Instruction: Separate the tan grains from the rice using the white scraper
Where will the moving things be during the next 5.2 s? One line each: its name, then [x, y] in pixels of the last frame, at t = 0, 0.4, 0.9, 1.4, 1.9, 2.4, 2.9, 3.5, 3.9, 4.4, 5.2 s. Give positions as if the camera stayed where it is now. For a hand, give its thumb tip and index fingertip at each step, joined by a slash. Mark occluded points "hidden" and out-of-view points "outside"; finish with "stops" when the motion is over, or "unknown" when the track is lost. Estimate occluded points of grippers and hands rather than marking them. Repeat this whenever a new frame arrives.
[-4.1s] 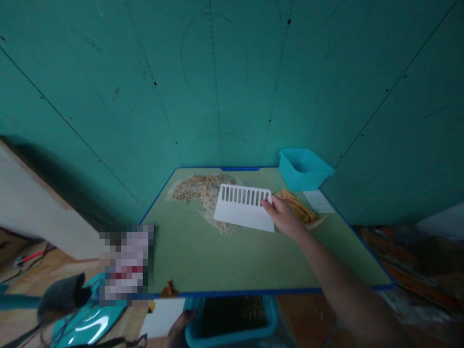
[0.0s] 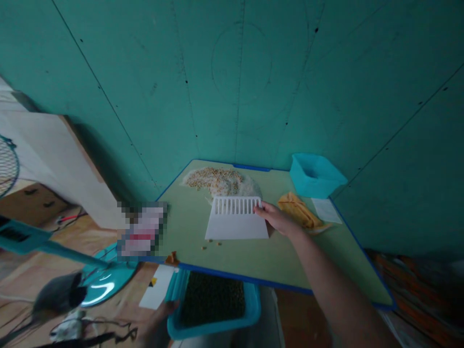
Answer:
white slotted scraper: [237, 218] [235, 223] [233, 227] [234, 232] [241, 235] [234, 238] [231, 238] [227, 247] [227, 257] [245, 197] [242, 207]
small cluster of tan grains: [211, 244] [214, 249] [214, 249] [213, 254] [213, 254] [212, 256] [213, 257] [207, 268] hidden hidden hidden
left hand: [178, 297]/[180, 275] [183, 294]/[186, 277] [181, 277]/[186, 265] [187, 277]/[192, 266] [190, 278]/[194, 268] [182, 277]/[184, 270] [188, 282]/[192, 264] [183, 278]/[184, 272] [178, 279]/[184, 266] [186, 282]/[192, 264] [192, 285]/[197, 271]
right hand: [254, 208]/[251, 209] [252, 212]/[250, 214] [251, 218]/[249, 221] [254, 229]/[254, 235] [261, 236]/[259, 239] [257, 236]/[256, 243] [254, 236]/[251, 240] [250, 246]/[251, 254] [252, 249]/[251, 257] [265, 198]/[264, 197] [258, 203]/[259, 204]

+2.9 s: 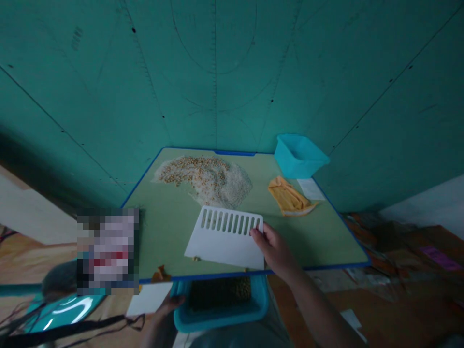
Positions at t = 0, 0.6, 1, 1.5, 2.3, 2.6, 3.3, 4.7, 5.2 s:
white slotted scraper: [227, 238] [225, 249] [225, 259] [236, 190] [233, 201] [231, 205] [230, 206] [223, 217] [222, 219]
teal tub with dark contents: [220, 300] [215, 302] [209, 306] [217, 303] [225, 304] [220, 303] [221, 303] hidden hidden
small cluster of tan grains: [208, 261] [203, 275] hidden hidden hidden hidden hidden hidden hidden
small cluster of tan grains: hidden hidden hidden [210, 222] [211, 224] [210, 228] [210, 230] [207, 242] [207, 246]
left hand: [183, 296]/[184, 274] [176, 295]/[176, 287] [171, 299]/[175, 280] [181, 300]/[185, 276] [189, 299]/[192, 281] [185, 297]/[190, 278] [185, 299]/[187, 285] unknown
right hand: [252, 231]/[248, 234] [250, 243]/[250, 250] [252, 246]/[251, 253] [259, 189]/[257, 188] [251, 195]/[251, 195] [249, 197]/[248, 196] [249, 198]/[247, 197] [241, 204]/[238, 204] [240, 206]/[239, 206]

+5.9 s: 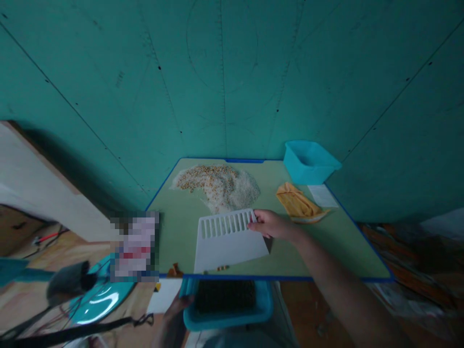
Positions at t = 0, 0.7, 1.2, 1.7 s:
white slotted scraper: [229, 240] [229, 247] [229, 249] [228, 262]
small cluster of tan grains: [220, 268] [233, 274] [237, 277] hidden
right hand: [246, 227]/[246, 225] [252, 247]/[248, 241] [250, 248]/[250, 245] [252, 260]/[248, 256]

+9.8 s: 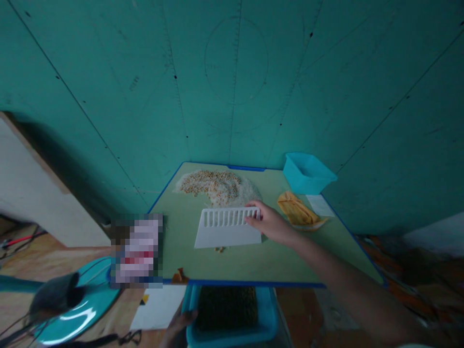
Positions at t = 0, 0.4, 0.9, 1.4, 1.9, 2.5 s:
white slotted scraper: [228, 227] [230, 241] [236, 296] [270, 225] [277, 233] [277, 243]
small cluster of tan grains: [220, 249] [222, 259] hidden hidden hidden hidden
left hand: [193, 307]/[197, 288] [191, 305]/[195, 290] [198, 306]/[197, 298] [198, 304]/[202, 288] [201, 302]/[204, 281] [199, 303]/[202, 285]
right hand: [246, 219]/[244, 210] [249, 235]/[246, 224] [275, 300]/[259, 280] [288, 232]/[289, 219] [298, 237]/[298, 224] [297, 245]/[296, 232]

